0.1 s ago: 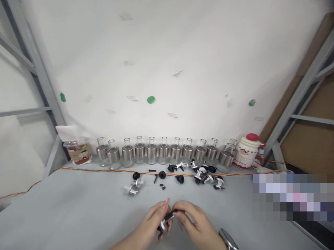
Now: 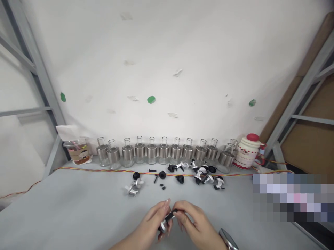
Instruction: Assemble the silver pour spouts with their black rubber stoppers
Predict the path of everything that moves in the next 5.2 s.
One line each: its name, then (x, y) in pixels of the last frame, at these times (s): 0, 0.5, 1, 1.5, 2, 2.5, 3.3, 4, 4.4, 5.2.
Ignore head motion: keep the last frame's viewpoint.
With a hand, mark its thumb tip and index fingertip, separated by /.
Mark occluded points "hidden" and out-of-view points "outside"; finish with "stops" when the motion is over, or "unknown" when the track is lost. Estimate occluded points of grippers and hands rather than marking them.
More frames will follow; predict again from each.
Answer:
silver pour spout with black stopper: (166, 220) (166, 221) (167, 221) (167, 222) (167, 222) (168, 220) (167, 225) (190, 170) (192, 168) (192, 168)
black rubber stopper: (180, 179) (180, 179) (180, 179) (180, 179) (180, 179) (180, 179) (180, 179) (180, 179) (181, 188) (176, 199)
silver pour spout: (131, 190) (131, 190) (131, 190) (131, 190) (131, 190) (131, 190) (131, 190) (131, 190) (135, 189) (141, 187)
silver pour spout: (138, 183) (138, 183) (138, 183) (138, 183) (138, 183) (138, 183) (138, 183) (139, 184) (139, 184) (153, 185)
left hand: (168, 201)/(172, 220) (169, 203)/(172, 221) (170, 205)/(172, 223) (171, 206)/(170, 220) (173, 208)/(167, 225) (172, 208)/(162, 222) (172, 204)/(176, 226) (147, 179)/(146, 170) (137, 183)/(135, 177) (143, 186)/(144, 185)
right hand: (176, 212)/(173, 218) (176, 210)/(176, 219) (176, 211)/(176, 220) (175, 212)/(176, 221) (173, 218)/(174, 227) (171, 221)/(172, 229) (169, 229)/(166, 230) (190, 173)/(189, 169) (184, 191)/(178, 185) (173, 195)/(172, 194)

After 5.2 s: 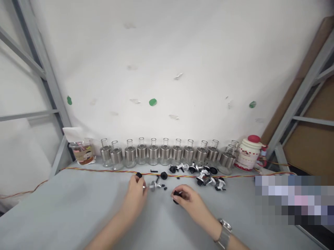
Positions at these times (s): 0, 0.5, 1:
silver pour spout: (143, 187) (146, 178) (165, 201)
left hand: (145, 186)/(146, 185) (147, 181)/(149, 175) (166, 207)/(170, 209)

